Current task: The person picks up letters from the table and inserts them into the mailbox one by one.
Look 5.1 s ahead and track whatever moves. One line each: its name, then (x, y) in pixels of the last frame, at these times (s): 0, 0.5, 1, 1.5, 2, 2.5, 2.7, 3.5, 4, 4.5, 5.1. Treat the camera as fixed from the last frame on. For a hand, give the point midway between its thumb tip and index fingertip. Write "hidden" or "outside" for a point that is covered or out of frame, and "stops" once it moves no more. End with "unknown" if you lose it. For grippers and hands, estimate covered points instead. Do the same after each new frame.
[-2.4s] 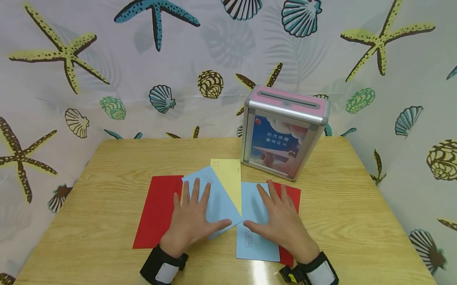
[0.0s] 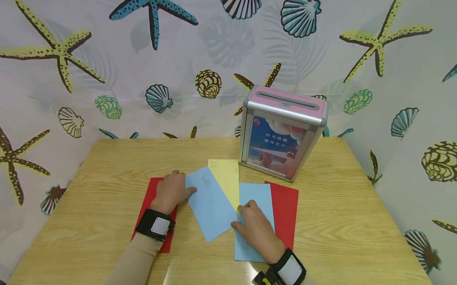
light blue envelope: (211, 203) (211, 202) (212, 198) (212, 191) (225, 179) (243, 158) (248, 154) (276, 132) (301, 80) (302, 80) (296, 78)
left hand: (193, 183) (191, 176) (192, 166) (193, 155) (214, 160) (232, 173) (234, 172) (251, 138) (272, 89) (278, 77) (275, 74)
right hand: (237, 215) (238, 214) (238, 215) (237, 218) (243, 206) (252, 190) (257, 185) (298, 119) (334, 65) (325, 61) (314, 63)

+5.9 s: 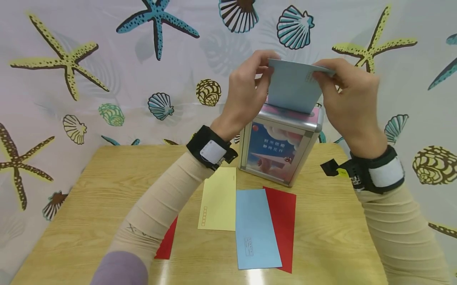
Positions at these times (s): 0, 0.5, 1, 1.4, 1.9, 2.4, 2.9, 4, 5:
light blue envelope: (296, 89) (289, 95) (287, 100) (286, 101) hidden hidden hidden hidden hidden
left hand: (273, 68) (271, 79) (270, 83) (269, 85) (265, 86) (253, 116) (237, 145) (225, 173) (216, 160)
right hand: (313, 72) (310, 83) (308, 91) (307, 94) (306, 96) (296, 117) (269, 152) (233, 214) (236, 214)

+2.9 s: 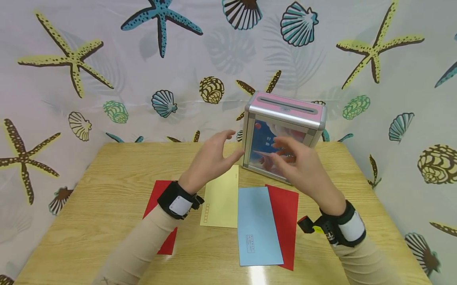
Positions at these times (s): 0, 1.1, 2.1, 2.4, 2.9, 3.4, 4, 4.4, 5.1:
yellow envelope: (221, 196) (221, 196) (221, 189) (221, 179) (228, 173) (241, 169) (257, 176) (259, 169) (298, 79)
left hand: (240, 142) (227, 170) (218, 157) (215, 148) (220, 140) (239, 173) (240, 201) (240, 187) (269, 88)
right hand: (272, 150) (235, 211) (238, 211) (241, 211) (245, 207) (249, 201) (269, 185) (278, 167) (321, 85)

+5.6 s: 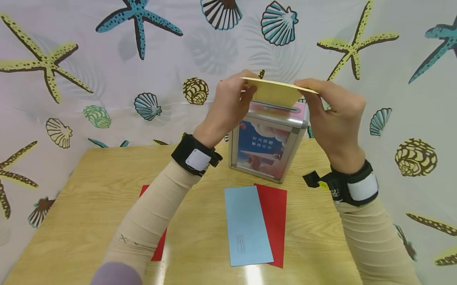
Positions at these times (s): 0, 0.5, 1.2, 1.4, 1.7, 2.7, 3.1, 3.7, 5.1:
left hand: (259, 88) (258, 85) (260, 82) (259, 85) (257, 83) (245, 110) (236, 156) (229, 202) (231, 188)
right hand: (296, 87) (298, 82) (292, 92) (295, 86) (294, 89) (292, 113) (264, 159) (256, 209) (261, 238)

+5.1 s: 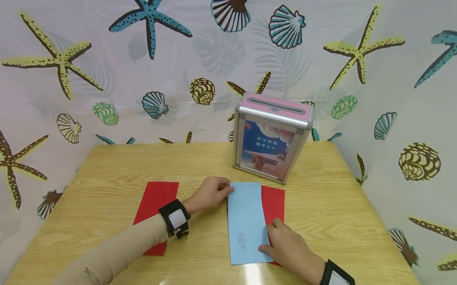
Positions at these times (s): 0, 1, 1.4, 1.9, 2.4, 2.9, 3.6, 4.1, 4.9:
light blue envelope: (248, 222) (242, 190) (246, 183) (248, 194) (248, 180) (277, 103) (288, 86) (286, 87) (288, 93)
left hand: (235, 188) (228, 172) (238, 185) (236, 202) (237, 188) (253, 117) (266, 86) stops
right hand: (263, 237) (261, 215) (262, 209) (263, 198) (272, 162) (318, 92) (321, 78) (313, 81) (314, 85)

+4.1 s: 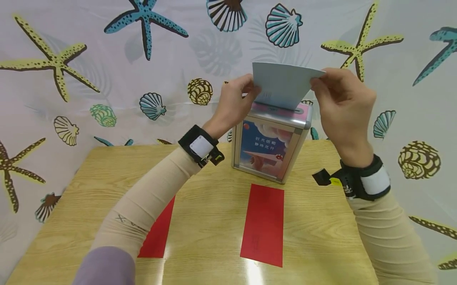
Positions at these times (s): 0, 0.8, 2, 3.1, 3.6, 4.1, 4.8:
red envelope: (264, 224) (264, 224) (264, 224) (264, 224) (264, 224) (255, 225) (238, 223)
left hand: (263, 89) (263, 89) (255, 105) (219, 204) (216, 219) (230, 229) (221, 228)
right hand: (310, 80) (311, 84) (298, 107) (279, 199) (276, 198) (266, 196) (251, 187)

